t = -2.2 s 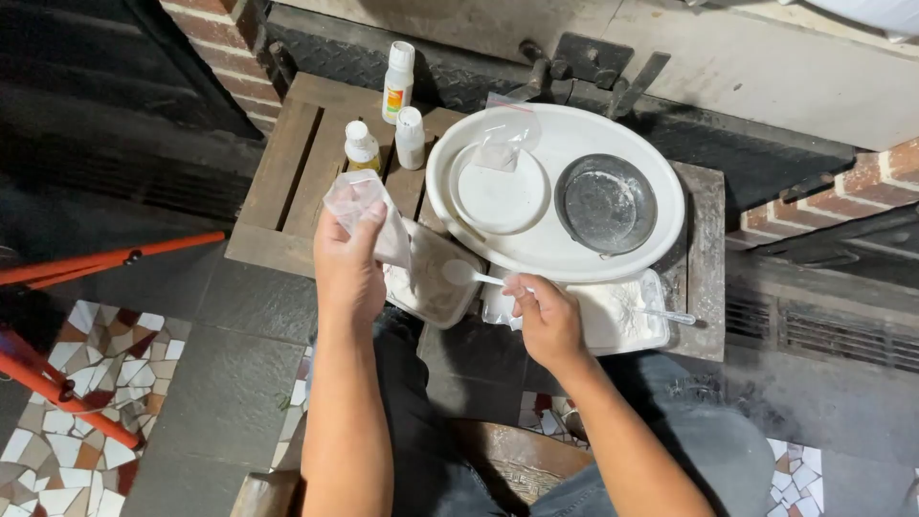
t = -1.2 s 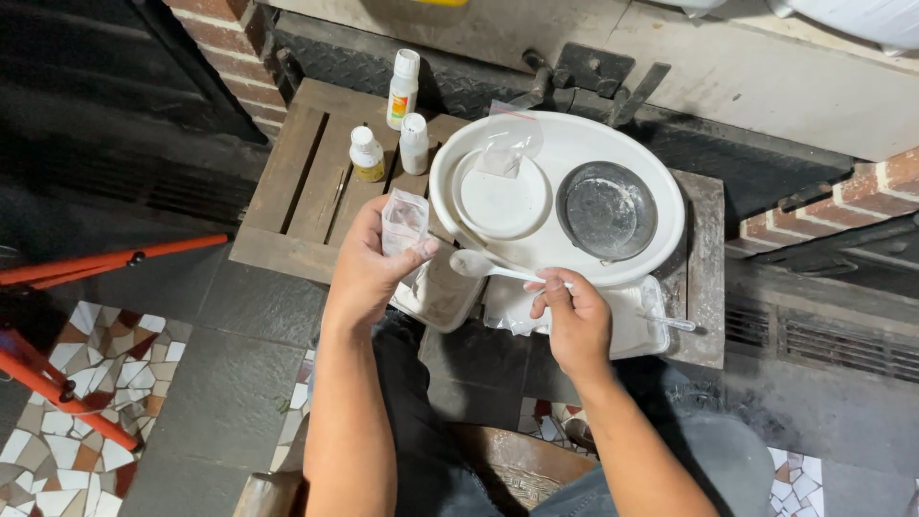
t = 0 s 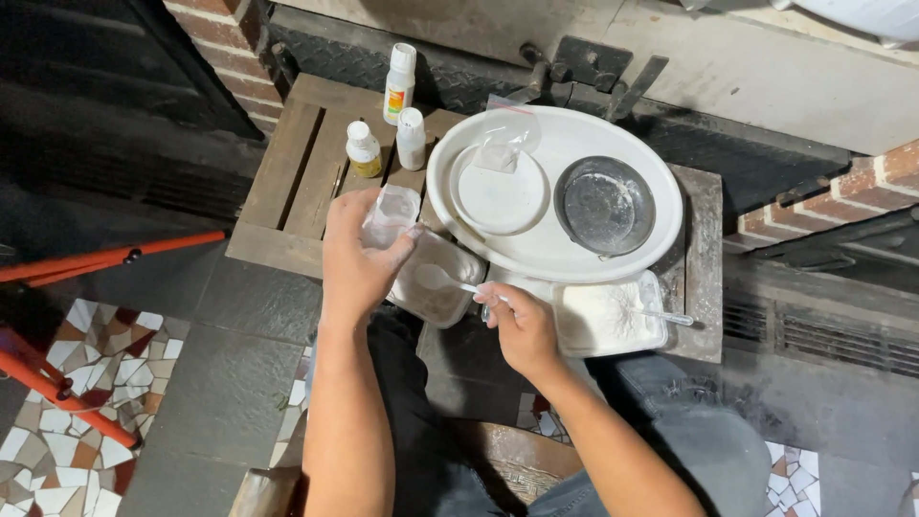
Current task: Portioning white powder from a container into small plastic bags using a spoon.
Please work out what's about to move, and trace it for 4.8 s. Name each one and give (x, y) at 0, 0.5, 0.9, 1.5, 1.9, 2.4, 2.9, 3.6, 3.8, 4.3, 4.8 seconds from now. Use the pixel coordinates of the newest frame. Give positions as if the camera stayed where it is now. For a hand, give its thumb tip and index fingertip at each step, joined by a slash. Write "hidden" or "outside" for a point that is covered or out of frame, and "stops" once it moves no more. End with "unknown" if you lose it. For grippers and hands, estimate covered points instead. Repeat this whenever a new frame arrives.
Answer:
small clear plastic bag: (391, 220) (403, 225) (406, 229) (414, 242) (450, 261) (394, 222) (405, 225) (410, 230) (410, 233) (428, 250) (423, 247)
white plastic spoon: (462, 286) (473, 277) (472, 278) (514, 260) (482, 284) (470, 283) (478, 275) (483, 277) (488, 276) (519, 260) (512, 268)
left hand: (418, 231)/(387, 195) (428, 241)/(403, 201) (425, 250)/(405, 207) (426, 263)/(407, 217) (456, 285)/(452, 236) (421, 231)/(392, 199) (424, 244)/(402, 204) (425, 250)/(405, 211) (423, 254)/(404, 212) (440, 274)/(428, 226) (436, 271)/(422, 224)
right hand: (486, 294)/(476, 292) (494, 289)/(483, 286) (494, 288)/(484, 287) (571, 270)/(554, 265) (513, 299)/(499, 295) (497, 287)/(484, 287) (498, 287)/(489, 285) (505, 282)/(495, 283) (529, 277)/(515, 276) (575, 268)/(559, 262) (554, 290)/(536, 293)

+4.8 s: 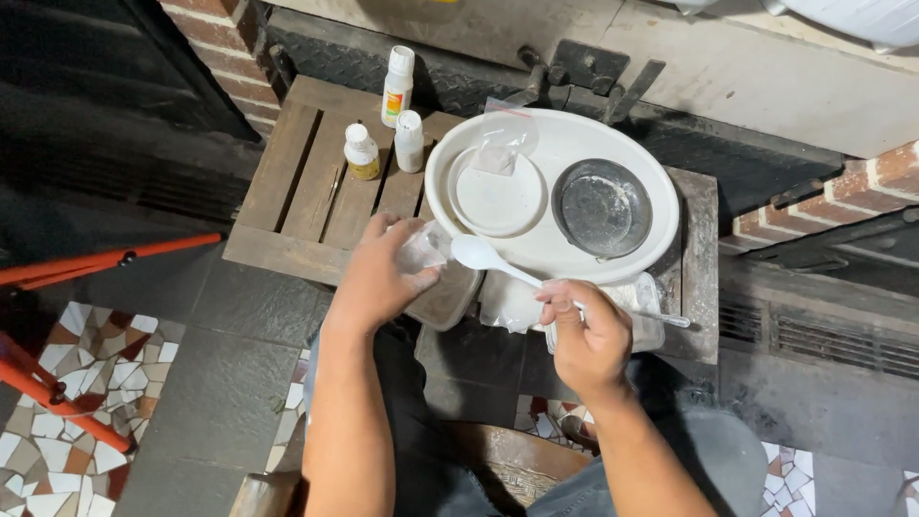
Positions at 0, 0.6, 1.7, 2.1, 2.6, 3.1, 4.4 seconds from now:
small clear plastic bag: (424, 248) (414, 235) (417, 238) (418, 239) (435, 253) (450, 264) (389, 218)
white plastic spoon: (513, 270) (487, 287) (483, 288) (495, 281) (529, 270) (488, 282) (475, 278)
left hand: (436, 272)/(423, 226) (427, 256)/(410, 213) (430, 259)/(409, 215) (429, 262)/(408, 216) (445, 281)/(435, 231) (461, 291)/(458, 240) (416, 229)/(383, 187)
right hand: (554, 292)/(536, 295) (516, 289)/(506, 290) (507, 295)/(498, 300) (536, 285)/(521, 285) (588, 278)/(572, 273) (524, 302)/(510, 302) (500, 289)/(490, 287)

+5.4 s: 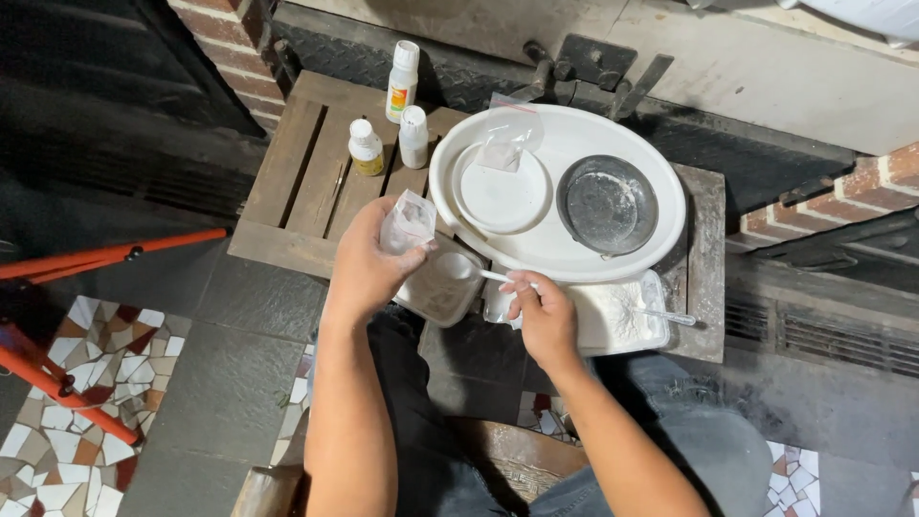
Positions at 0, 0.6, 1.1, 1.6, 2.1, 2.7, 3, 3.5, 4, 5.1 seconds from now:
small clear plastic bag: (408, 225) (442, 256) (381, 218) (275, 195) (285, 198) (306, 211) (325, 218) (358, 236) (362, 199) (372, 199)
white plastic spoon: (490, 274) (517, 267) (490, 246) (428, 271) (419, 268) (456, 257) (461, 262) (471, 276) (481, 280) (445, 260)
left hand: (431, 246)/(407, 204) (451, 284)/(444, 230) (413, 238)/(381, 191) (311, 187)/(265, 178) (319, 191)/(284, 188) (327, 208)/(314, 215) (344, 214)/(330, 226) (370, 227)/(354, 234) (391, 202)/(360, 170) (396, 204)/(368, 170)
right hand: (523, 280)/(507, 277) (562, 277)/(546, 273) (545, 272)/(525, 273) (454, 284)/(440, 283) (439, 283)/(431, 285) (483, 271)/(474, 273) (491, 277)/(483, 278) (497, 289)/(492, 292) (509, 292)/(499, 290) (468, 266)/(458, 266)

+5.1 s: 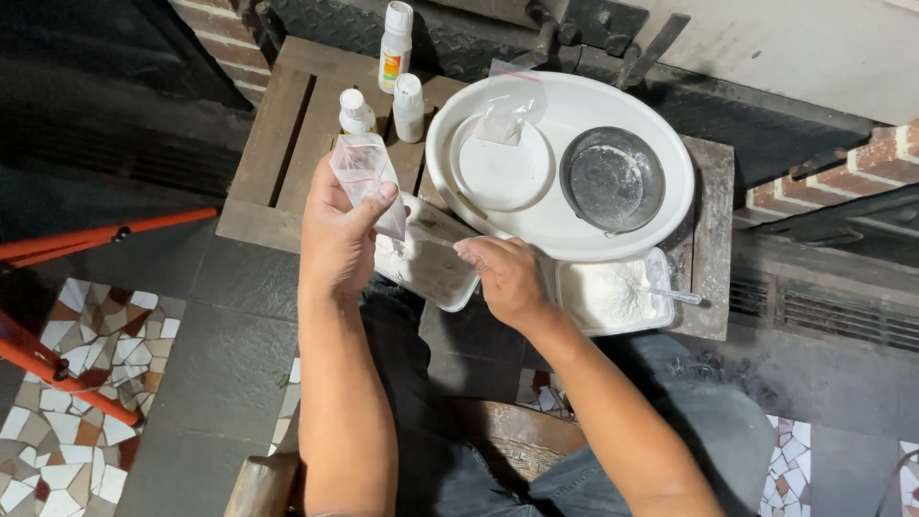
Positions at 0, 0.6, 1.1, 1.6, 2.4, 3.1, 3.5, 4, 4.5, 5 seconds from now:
small clear plastic bag: (366, 177) (333, 173) (414, 203) (417, 236) (411, 221) (453, 254) (412, 222) (406, 214) (407, 216) (409, 222)
white plastic spoon: (445, 241) (470, 266) (466, 268) (487, 274) (519, 250) (487, 274) (512, 255) (476, 270) (491, 262) (504, 254)
left hand: (393, 182)/(361, 145) (359, 170)/(323, 148) (446, 216)/(415, 180) (450, 252)/(411, 208) (448, 239)/(409, 194) (462, 275)/(459, 223) (430, 242)/(407, 195) (439, 228)/(403, 189) (443, 231)/(409, 192) (428, 241)/(399, 200)
right hand: (469, 247)/(458, 247) (497, 288)/(489, 287) (483, 293)/(479, 291) (496, 281)/(491, 281) (572, 255)/(555, 252) (516, 291)/(505, 289) (547, 265)/(536, 267) (500, 273)/(490, 273) (509, 273)/(503, 271) (544, 258)/(530, 258)

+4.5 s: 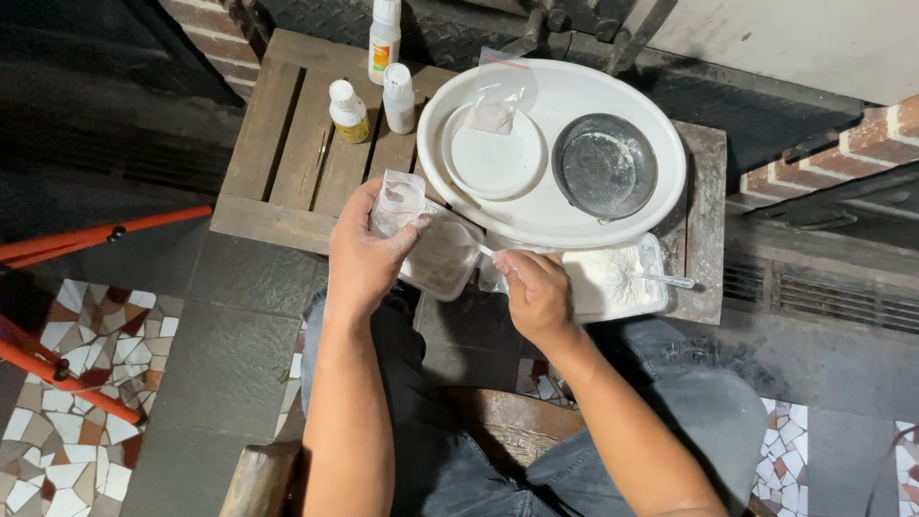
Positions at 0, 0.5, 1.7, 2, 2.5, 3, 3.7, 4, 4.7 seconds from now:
small clear plastic bag: (398, 205) (400, 211) (411, 215) (414, 216) (413, 212) (414, 213) (413, 214) (411, 215) (446, 239)
white plastic spoon: (484, 250) (496, 242) (506, 241) (486, 251) (463, 263) (485, 244) (484, 251) (499, 240) (477, 258)
left hand: (434, 219)/(399, 181) (419, 230)/(390, 190) (418, 234)/(400, 193) (423, 233)/(403, 193) (425, 230)/(402, 192) (424, 231)/(403, 195) (422, 231)/(402, 193) (421, 232)/(399, 195) (452, 264)/(444, 215)
right hand: (502, 261)/(496, 259) (536, 245)/(523, 245) (542, 247)/(529, 248) (509, 256)/(501, 255) (482, 271)/(474, 269) (504, 253)/(496, 252) (510, 253)/(500, 253) (546, 244)/(532, 240) (507, 271)/(496, 269)

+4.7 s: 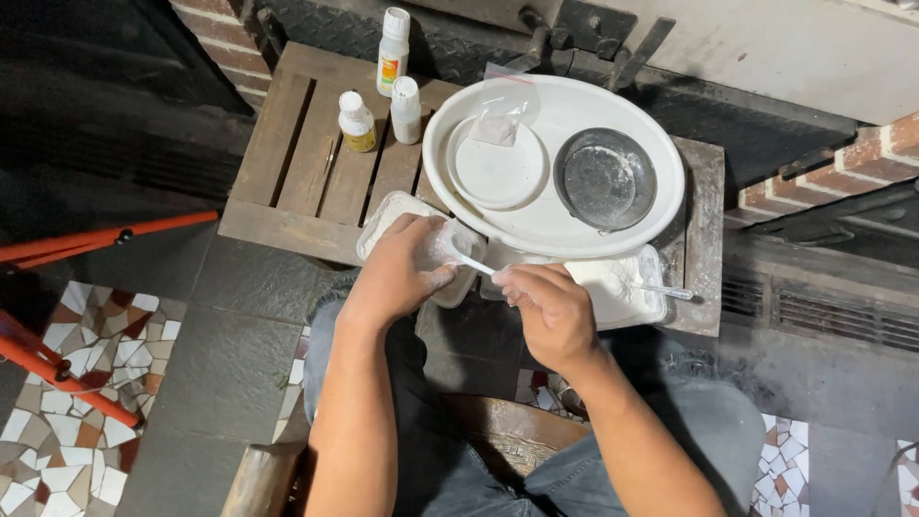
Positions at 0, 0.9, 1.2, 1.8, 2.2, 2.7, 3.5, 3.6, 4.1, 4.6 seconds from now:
small clear plastic bag: (447, 246) (422, 227) (423, 228) (422, 233) (446, 249) (420, 228) (386, 205) (380, 202) (390, 205) (404, 214)
white plastic spoon: (477, 264) (492, 256) (489, 261) (513, 247) (488, 260) (511, 248) (479, 266) (492, 256) (481, 258) (513, 245)
left hand: (452, 270)/(445, 222) (430, 246)/(414, 209) (430, 246)/(415, 210) (426, 252)/(409, 213) (446, 272)/(441, 225) (429, 247)/(415, 210) (414, 214)/(379, 177) (411, 211)/(378, 176) (422, 214)/(384, 179) (432, 235)/(402, 191)
right hand: (506, 278)/(495, 275) (510, 278)/(507, 281) (510, 270)/(505, 272) (565, 252)/(548, 250) (517, 275)/(505, 277) (562, 268)/(546, 270) (502, 270)/(495, 270) (515, 263)/(507, 263) (507, 267)/(497, 265) (563, 251)/(548, 245)

